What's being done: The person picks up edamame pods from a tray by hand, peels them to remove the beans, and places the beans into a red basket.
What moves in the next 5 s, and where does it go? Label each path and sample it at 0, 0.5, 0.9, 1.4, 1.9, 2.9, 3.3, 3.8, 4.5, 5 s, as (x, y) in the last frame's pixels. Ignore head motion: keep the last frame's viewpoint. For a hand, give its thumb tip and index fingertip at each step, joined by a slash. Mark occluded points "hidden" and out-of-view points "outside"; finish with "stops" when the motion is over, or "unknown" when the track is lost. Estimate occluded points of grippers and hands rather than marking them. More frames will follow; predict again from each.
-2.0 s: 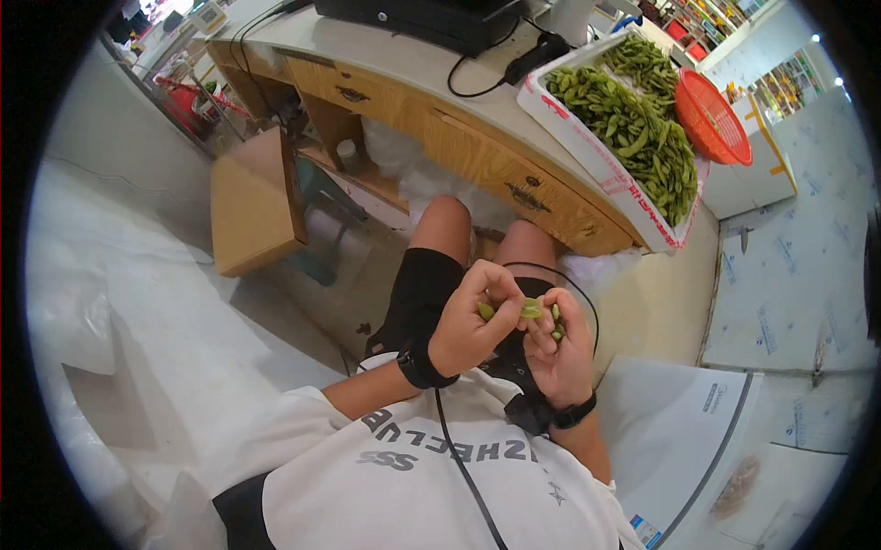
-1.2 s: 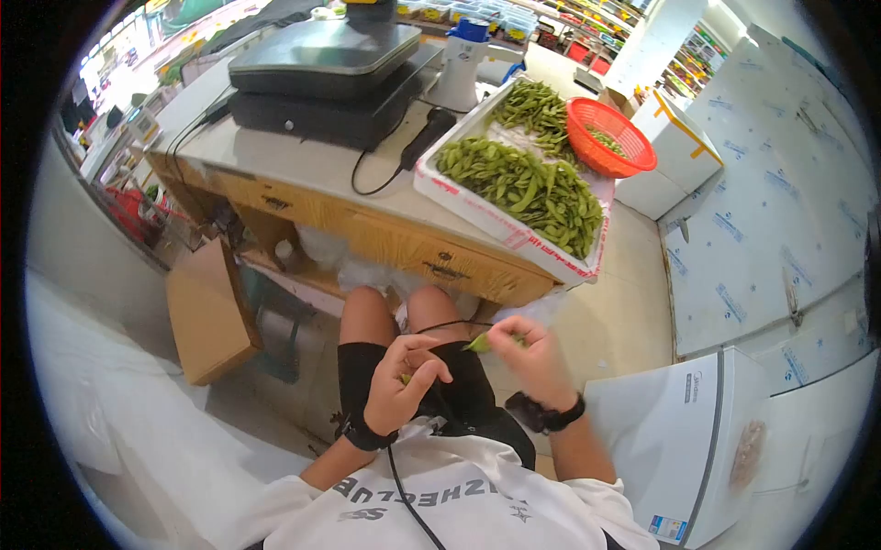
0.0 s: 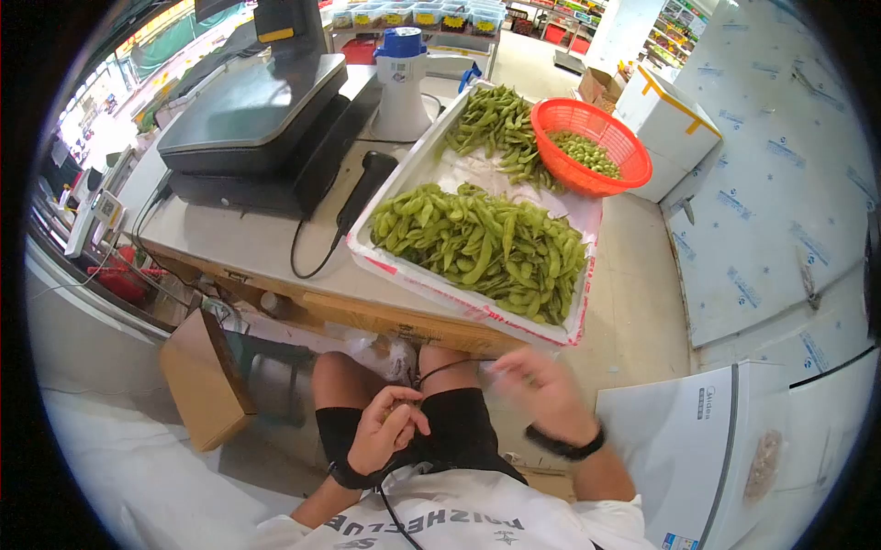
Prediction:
green edamame pod: hidden hidden (403, 395) (397, 401) (398, 408) (406, 413) (412, 413) (400, 413) (404, 422) (397, 425)
handful of shelled beans: hidden (419, 432) (427, 406) (425, 414) (422, 421) (431, 417) (436, 418) hidden hidden (420, 423)
left hand: (406, 408)/(417, 398) (391, 403)/(408, 398) (390, 410)/(392, 404) (386, 415)/(388, 411) (389, 418)/(392, 417) (397, 421)/(400, 426) (405, 425)/(402, 416) (391, 416)/(393, 410) (393, 427)/(385, 417) (388, 424)/(381, 417)
right hand: (499, 380)/(496, 371) (392, 431)/(396, 424) (407, 401)/(407, 397) (405, 409)/(401, 410) (400, 419)/(399, 416) (413, 417)/(413, 418) (416, 417)/(417, 417) (405, 418)/(407, 418) (415, 413)/(409, 417) (403, 423)/(404, 424)

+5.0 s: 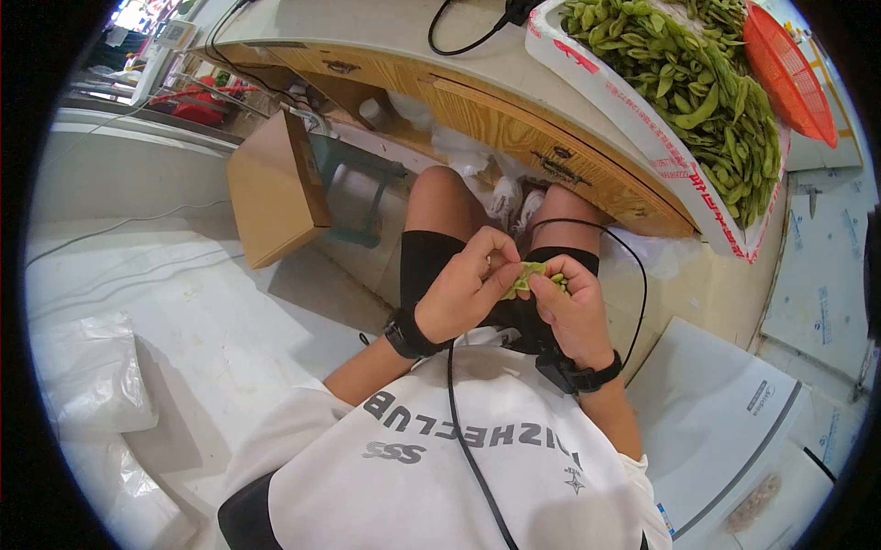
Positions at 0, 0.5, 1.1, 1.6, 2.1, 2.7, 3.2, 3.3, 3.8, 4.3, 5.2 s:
green edamame pod: (527, 275) (540, 265) (543, 273) (530, 256) (538, 254) (542, 261) (549, 274) (558, 279) (667, 192) hidden hidden
handful of shelled beans: (559, 282) (564, 276) (556, 275) (549, 274) (550, 275) (559, 282) (606, 289) (616, 291) (668, 299) hidden hidden
left hand: (515, 271)/(509, 258) (518, 277)/(517, 275) (519, 280)/(522, 270) (510, 264)/(509, 250) (513, 267)/(510, 265) (524, 283)/(519, 272) (530, 290)/(528, 281) (531, 296)/(532, 282) (639, 205)/(639, 186) (718, 2)/outside (439, 302)/(446, 275)
right hand: (538, 275)/(535, 277) (547, 268)/(546, 268) (533, 279)/(534, 279) (536, 271)/(529, 265) (533, 273)/(529, 266) (538, 275)/(537, 279) (541, 289)/(539, 290) (543, 292)/(538, 293) (678, 271)/(668, 266) unknown

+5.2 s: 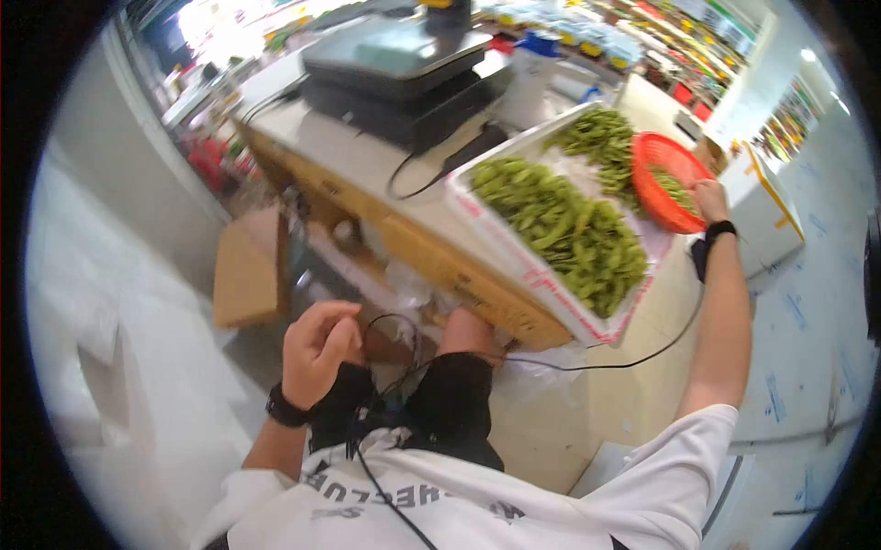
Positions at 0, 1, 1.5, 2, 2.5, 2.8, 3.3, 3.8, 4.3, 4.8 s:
green edamame pod: hidden hidden hidden hidden (331, 271) (334, 270) (416, 315) (404, 294) (407, 266) (417, 269)
left hand: (347, 322)/(354, 310) (342, 302)/(347, 301) (343, 299)/(351, 297) (348, 300)/(358, 299) (327, 287)/(324, 280) (327, 289)/(330, 279) (397, 336)/(404, 322) (384, 310)/(392, 298) (395, 285)/(393, 271) (400, 281)/(400, 268)
right hand: (694, 184)/(693, 190) (404, 328)/(413, 321) (445, 337)/(452, 328) (442, 335)/(451, 326) (340, 281)/(337, 278) (339, 287)/(333, 279) (423, 329)/(415, 326) (407, 301)/(406, 305) (409, 275)/(409, 280) (412, 280)/(411, 281)

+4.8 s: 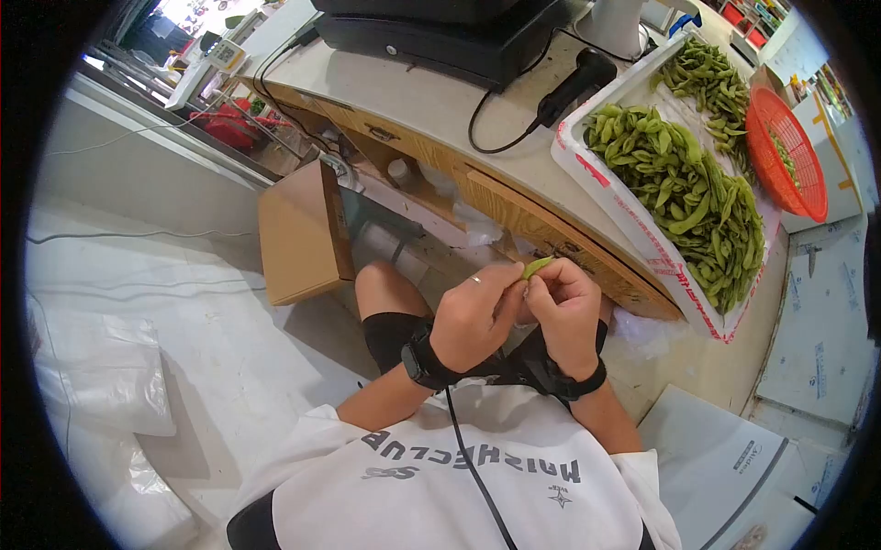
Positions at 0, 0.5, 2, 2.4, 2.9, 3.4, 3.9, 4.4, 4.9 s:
left hand: (516, 285)/(516, 268) (510, 280)/(513, 267) (685, 102)/(678, 98) (681, 256)/(709, 237) (531, 304)/(548, 297) (523, 297)/(537, 289) (509, 289)/(522, 281) (496, 287)/(508, 277) (487, 288)/(500, 279)
right hand: (530, 279)/(529, 281) (525, 276)/(523, 274) (809, 180)/(809, 176) (779, 95)/(777, 74) (711, 78)/(710, 56) (712, 84)/(719, 68) (710, 86)/(710, 71) (718, 89)/(713, 75) (727, 64)/(724, 55)

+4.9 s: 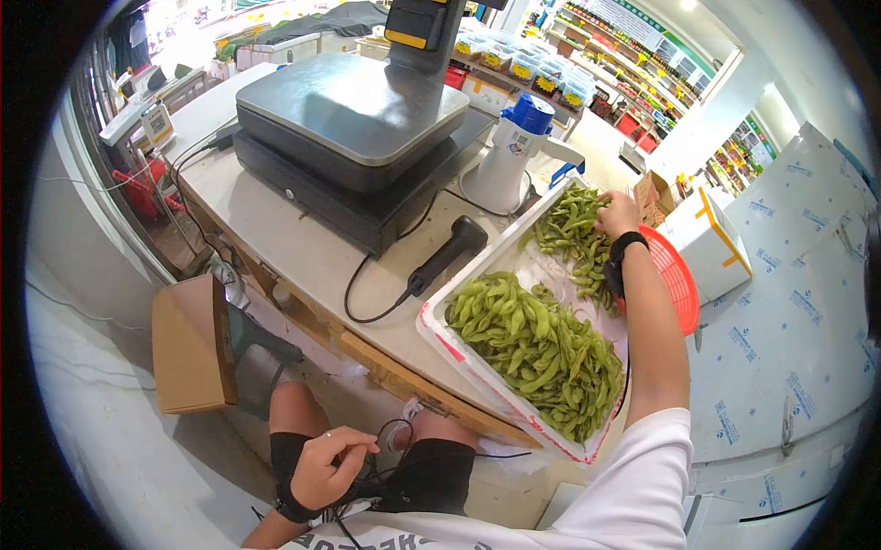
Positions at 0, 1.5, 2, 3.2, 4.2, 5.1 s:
bunch of edamame pods: hidden (630, 199) (668, 239) (419, 463) (365, 449) (366, 450)
left hand: (361, 450)/(371, 442) (370, 468)/(378, 460) (438, 468)/(449, 445) (378, 436)/(401, 425) (360, 445)/(362, 414) (327, 406)/(341, 412)
right hand: (601, 211)/(599, 202) (624, 201)/(628, 192) (675, 240)/(673, 226) (414, 473)/(416, 448) (372, 458)/(375, 439) (391, 444)/(381, 435)

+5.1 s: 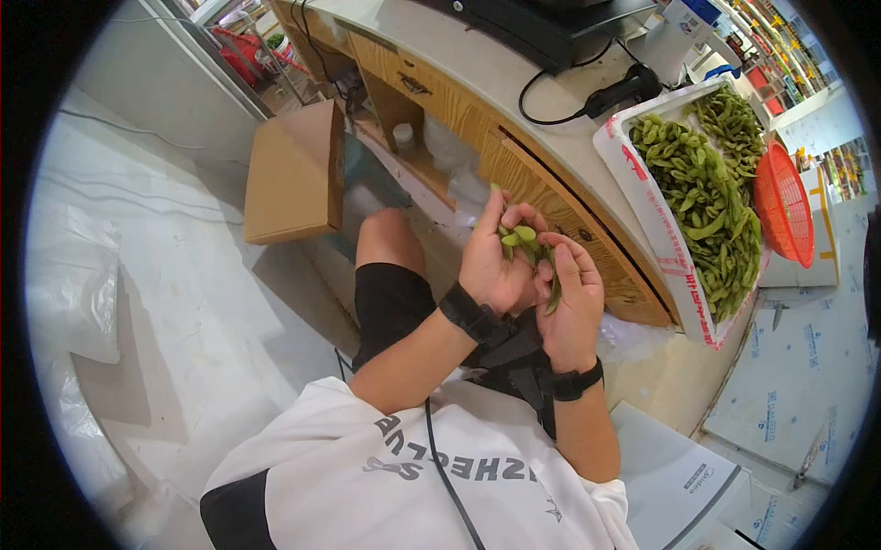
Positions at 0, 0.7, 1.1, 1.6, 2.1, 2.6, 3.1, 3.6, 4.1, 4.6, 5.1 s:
bunch of edamame pods: (529, 252) (522, 244) (515, 246) (503, 237) (514, 270) (490, 248) (494, 245) (465, 242) (440, 228) (417, 246) (423, 278)
left hand: (496, 188)/(510, 199) (510, 199)/(515, 193) (493, 194)/(497, 189) (504, 198)/(499, 190) (498, 222)/(524, 223) (483, 201)/(493, 204) (492, 214)/(490, 199) (455, 218)/(492, 227) (411, 201)/(472, 204) (427, 226)/(433, 238) (438, 274)/(435, 270)
right hand: (564, 246)/(553, 236) (529, 272)/(534, 266) (517, 264)/(527, 257) (539, 261)/(549, 263) (491, 278)/(499, 252) (526, 259)/(536, 251) (505, 263)/(514, 263) (457, 243)/(457, 226) (448, 228)/(449, 198) (426, 275)/(445, 228) (440, 303)/(448, 280)

